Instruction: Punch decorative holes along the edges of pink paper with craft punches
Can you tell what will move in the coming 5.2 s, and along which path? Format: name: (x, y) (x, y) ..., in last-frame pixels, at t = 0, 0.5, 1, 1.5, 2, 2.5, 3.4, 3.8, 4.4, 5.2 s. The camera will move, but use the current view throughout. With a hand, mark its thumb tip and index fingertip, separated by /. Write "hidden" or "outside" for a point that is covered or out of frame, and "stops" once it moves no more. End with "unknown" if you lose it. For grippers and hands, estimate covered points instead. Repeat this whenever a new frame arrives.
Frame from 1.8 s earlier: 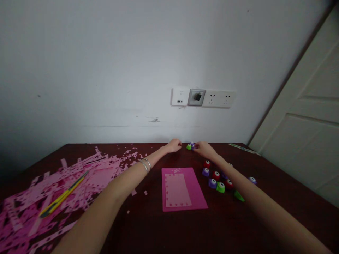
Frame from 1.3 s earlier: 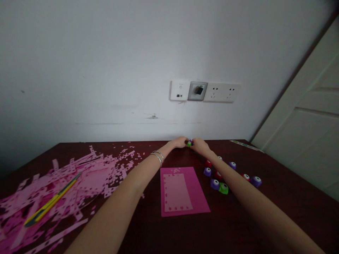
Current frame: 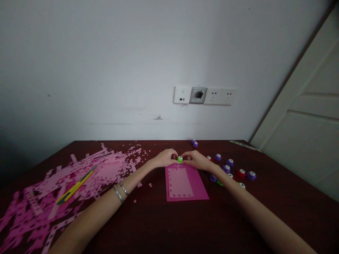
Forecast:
left hand: (180, 163)/(179, 159) (180, 167)/(178, 161) (173, 173)/(171, 169) (172, 173)/(171, 171) (170, 169)/(171, 170) (169, 168)/(169, 168) (169, 165)/(166, 166) (175, 153)/(167, 158) (182, 163)/(174, 165) (184, 164)/(174, 164)
right hand: (183, 162)/(182, 159) (183, 166)/(181, 161) (189, 170)/(187, 168) (188, 171)/(186, 169) (186, 168)/(186, 171) (187, 167)/(189, 170) (187, 167)/(189, 170) (181, 157)/(190, 165) (177, 161)/(185, 167) (176, 164)/(185, 167)

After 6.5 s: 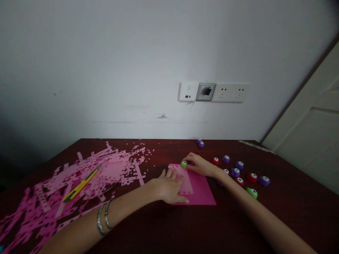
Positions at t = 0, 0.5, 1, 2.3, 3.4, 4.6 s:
green craft punch: (184, 164) (197, 153) (262, 187) (272, 203) stops
purple craft punch: (201, 145) (201, 145) (201, 145) (201, 145) (195, 144) (184, 165)
right hand: (185, 166)/(182, 164) (197, 155)/(197, 153) (262, 189)/(259, 186) (205, 145)/(206, 145) (197, 148)/(197, 146) (191, 166)/(193, 167)

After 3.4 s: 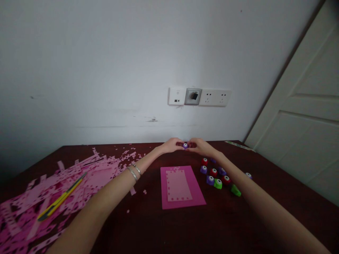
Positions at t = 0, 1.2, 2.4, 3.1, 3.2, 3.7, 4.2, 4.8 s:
purple craft punch: (185, 146) (175, 167) stops
light pink paper with punched edges: (178, 185) (179, 185) (178, 165) (182, 187) (182, 186) (184, 183) (184, 181) (184, 177)
left hand: (185, 149)/(187, 147) (170, 173)/(168, 171) (167, 165)/(163, 165) (171, 175)/(167, 177) (170, 175)/(167, 177) (170, 172)/(170, 174) (171, 171)/(170, 173) (170, 168)/(170, 170)
right hand: (187, 150)/(188, 148) (182, 168)/(184, 169) (187, 163)/(188, 165) (187, 175)/(187, 177) (187, 175)/(187, 177) (189, 171)/(187, 174) (188, 170)/(186, 172) (188, 167)/(186, 170)

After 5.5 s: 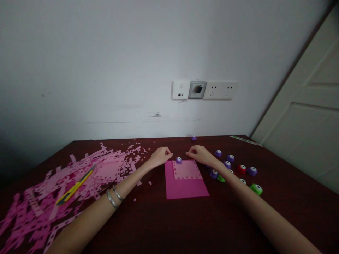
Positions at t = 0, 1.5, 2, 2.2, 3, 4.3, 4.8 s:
purple craft punch: (179, 160) (179, 162) (179, 162) (179, 161) (181, 156) (267, 187) (268, 187)
light pink paper with punched edges: (187, 170) (187, 170) (187, 170) (188, 170) (186, 175) stops
left hand: (172, 154)/(170, 156) (183, 158)/(174, 163) (178, 158)/(174, 163) (185, 180)/(181, 171) (190, 212)/(185, 184) (189, 171)/(186, 155) (181, 136)/(181, 138)
right hand: (187, 154)/(190, 157) (176, 163)/(185, 161) (177, 159)/(188, 160) (179, 159)/(182, 160) (182, 158)/(181, 156) (269, 188)/(265, 182) (209, 137)/(210, 139)

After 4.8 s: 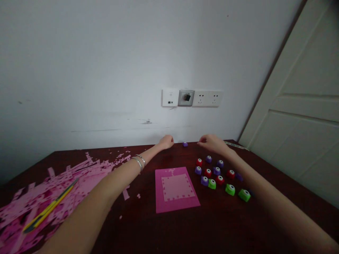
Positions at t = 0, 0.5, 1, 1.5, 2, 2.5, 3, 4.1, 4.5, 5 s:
purple craft punch: (185, 144) (184, 143) (184, 142) (176, 144) (169, 169) stops
left hand: (172, 143)/(173, 144) (181, 144)/(183, 145) (181, 144)/(183, 144) (174, 144)/(175, 141) (168, 173)/(169, 170) (167, 173)/(166, 169) (165, 182)/(161, 180) (160, 176)/(160, 177) (160, 173)/(159, 175) (161, 169)/(158, 171)
right hand: (199, 144)/(200, 145) (183, 146)/(188, 144) (183, 145)/(187, 144) (177, 146)/(179, 146) (174, 172)/(172, 169) (177, 174)/(175, 170) (179, 178)/(179, 175) (181, 173)/(180, 176) (180, 170)/(179, 173) (176, 165)/(177, 168)

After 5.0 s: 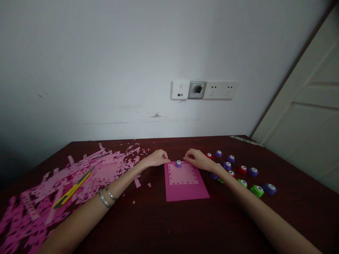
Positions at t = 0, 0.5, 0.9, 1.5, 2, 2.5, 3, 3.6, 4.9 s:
purple craft punch: (178, 164) (178, 164) (179, 164) (179, 165) (178, 164) (180, 163) (200, 158) (201, 161) (201, 161)
light pink paper with punched edges: (183, 174) (183, 174) (183, 174) (183, 174) (183, 175) (184, 176) (180, 174) (173, 167) (177, 148)
left hand: (170, 161)/(167, 163) (180, 154)/(172, 161) (184, 162)/(174, 165) (184, 162)/(173, 166) (173, 168)/(170, 166) (170, 168)/(170, 168) (169, 163)/(169, 163) (166, 155)/(167, 157) (169, 153)/(169, 155)
right hand: (185, 158)/(186, 161) (177, 161)/(188, 168) (176, 164)/(185, 168) (178, 165)/(185, 168) (178, 161)/(182, 163) (182, 165)/(179, 161) (202, 160)/(199, 159) (194, 153)/(190, 153) (186, 146)/(186, 148)

